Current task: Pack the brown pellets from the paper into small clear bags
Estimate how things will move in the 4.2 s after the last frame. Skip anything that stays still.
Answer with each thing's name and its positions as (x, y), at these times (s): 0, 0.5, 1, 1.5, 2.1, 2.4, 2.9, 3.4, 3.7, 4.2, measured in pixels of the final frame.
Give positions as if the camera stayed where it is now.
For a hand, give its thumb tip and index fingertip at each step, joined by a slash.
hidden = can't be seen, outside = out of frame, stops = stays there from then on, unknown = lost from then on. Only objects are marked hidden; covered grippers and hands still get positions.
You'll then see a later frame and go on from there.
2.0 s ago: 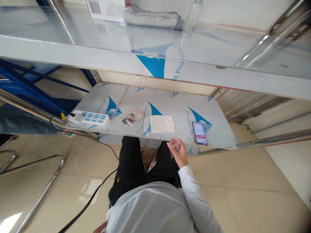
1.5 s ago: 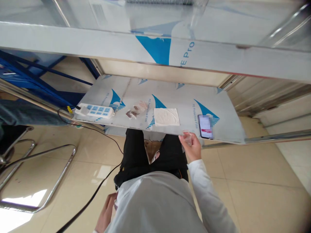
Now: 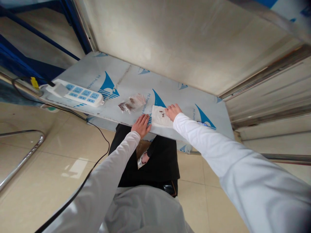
small clear plastic bag: (164, 113) (168, 112) (187, 122) (188, 124) stops
small clear plastic bag: hidden hidden hidden hidden hidden (138, 101) (138, 105) (168, 139) (171, 141) (167, 129)
left hand: (151, 125)/(150, 117) (150, 125)/(150, 117) (143, 103)/(139, 97) (144, 105)/(139, 104) (140, 101)/(138, 100) (141, 102)/(139, 102) (141, 102)/(140, 102) (169, 139)/(172, 135) (175, 141)/(177, 136) (172, 127)/(168, 127)
right hand: (167, 114)/(166, 112) (170, 117)/(168, 110) (181, 119)/(192, 116) (178, 141)/(181, 136) (167, 142)/(166, 138) (174, 171)/(174, 165) (194, 187)/(192, 180) (176, 136)/(170, 136) (178, 134)/(171, 134) (170, 128)/(168, 125)

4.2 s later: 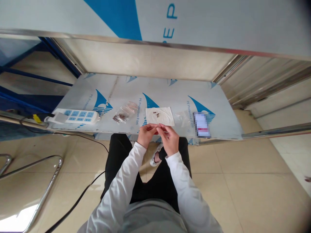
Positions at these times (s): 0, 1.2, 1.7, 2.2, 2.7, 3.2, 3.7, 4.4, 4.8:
small clear plastic bag: (157, 129) (158, 130) (157, 133) (159, 139) (156, 141) (159, 138) (163, 117) (157, 113) (181, 111)
left hand: (161, 127)/(159, 128) (158, 124)/(158, 129) (158, 130)/(157, 131) (161, 134)/(159, 137) (160, 140)/(157, 144) (155, 138)/(155, 142) (146, 126)/(142, 132) (137, 143)/(136, 148) (134, 142)/(133, 146)
right hand: (160, 128)/(159, 126) (161, 128)/(158, 128) (161, 134)/(158, 130) (159, 137)/(156, 139) (160, 141)/(158, 143) (155, 156)/(157, 128) (161, 123)/(161, 117) (159, 114)/(159, 113) (175, 113)/(180, 107)

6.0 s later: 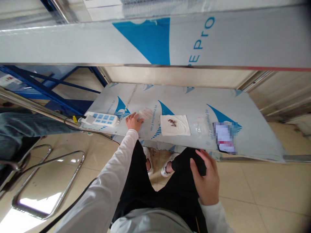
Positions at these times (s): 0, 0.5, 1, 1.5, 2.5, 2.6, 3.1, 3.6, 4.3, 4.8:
small clear plastic bag: (138, 118) (160, 132) (164, 157) (168, 165) (172, 153) (179, 138) (173, 121) (172, 122) (204, 124) (206, 129)
left hand: (142, 118)/(139, 114) (163, 138)/(158, 128) (167, 157)/(167, 157) (169, 163)/(168, 167) (159, 151)/(157, 153) (152, 150)/(150, 152) (132, 164)/(132, 159) (132, 162)/(132, 158) (142, 129)/(137, 123) (144, 121)/(139, 114)
right hand: (192, 161)/(197, 152) (166, 134)/(163, 132) (168, 165)/(163, 157) (169, 168)/(167, 175) (172, 157)/(171, 144) (175, 143)/(175, 133) (179, 124)/(175, 120) (177, 123)/(174, 121) (196, 125)/(207, 117) (200, 135)/(216, 125)

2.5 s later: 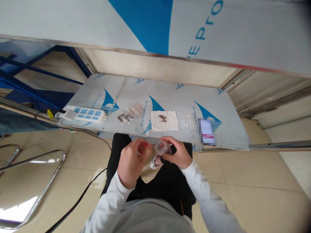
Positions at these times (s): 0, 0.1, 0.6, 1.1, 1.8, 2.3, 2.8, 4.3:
small clear plastic bag: (162, 148) (169, 133) (164, 116) (162, 117) (191, 120) (193, 124) hidden hidden
small clear plastic bag: hidden hidden hidden hidden hidden (130, 114) (144, 126) (156, 160)
left hand: (150, 147)/(148, 149) (142, 146)/(141, 148) (121, 160)/(122, 155) (122, 158)/(121, 154) (132, 124)/(127, 119) (134, 117)/(129, 110) (149, 130)/(140, 115) (152, 162)/(150, 167)
right hand: (162, 152)/(161, 139) (165, 138)/(165, 128) (169, 120)/(166, 115) (167, 118)/(164, 117) (184, 121)/(194, 113) (187, 129)/(202, 120) (163, 133)/(161, 128) (166, 159)/(163, 159)

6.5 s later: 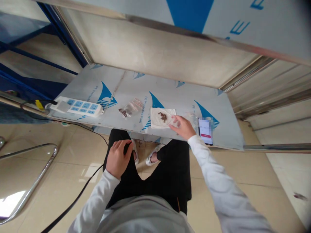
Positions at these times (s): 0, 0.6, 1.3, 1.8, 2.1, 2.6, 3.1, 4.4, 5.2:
small clear plastic bag: (174, 121) (164, 114) (187, 112) (187, 114) hidden hidden hidden hidden hidden
small clear plastic bag: hidden hidden hidden (131, 112) (153, 126) (165, 144) (158, 149) (164, 161) (166, 114)
left hand: (131, 144)/(130, 142) (123, 152)/(119, 143) (130, 117)/(126, 112) (135, 116)/(133, 111) (150, 133)/(149, 123) (166, 146)/(165, 146) (162, 152)/(159, 152) (156, 161)/(154, 165) (123, 148)/(113, 140)
right hand: (170, 126)/(171, 119) (169, 117)/(166, 114) (184, 116)/(190, 104) (175, 118)/(177, 114) (154, 125)/(152, 126) (166, 148)/(163, 151) (162, 157)/(160, 152) (159, 170)/(159, 153) (170, 117)/(167, 113)

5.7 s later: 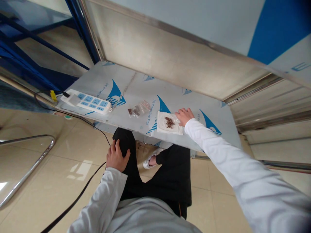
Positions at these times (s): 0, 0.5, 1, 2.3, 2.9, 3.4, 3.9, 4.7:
small clear plastic bag: (179, 118) (192, 121) hidden hidden hidden hidden hidden hidden
small clear plastic bag: hidden (137, 112) (143, 108) (173, 160) (176, 133) (172, 120) (192, 116) (203, 124)
left hand: (127, 149)/(118, 139) (141, 119)/(137, 117) (144, 110)/(139, 110) (169, 162)/(169, 166) (150, 145)/(145, 151) (135, 154)/(134, 159) (138, 132)/(137, 130) (142, 116)/(141, 117)
right hand: (180, 122)/(176, 115) (189, 124)/(198, 115) (199, 180)/(201, 173) (163, 180)/(172, 146) (172, 136)/(171, 129) (175, 121)/(172, 117) (190, 119)/(193, 111) (189, 154)/(193, 147)

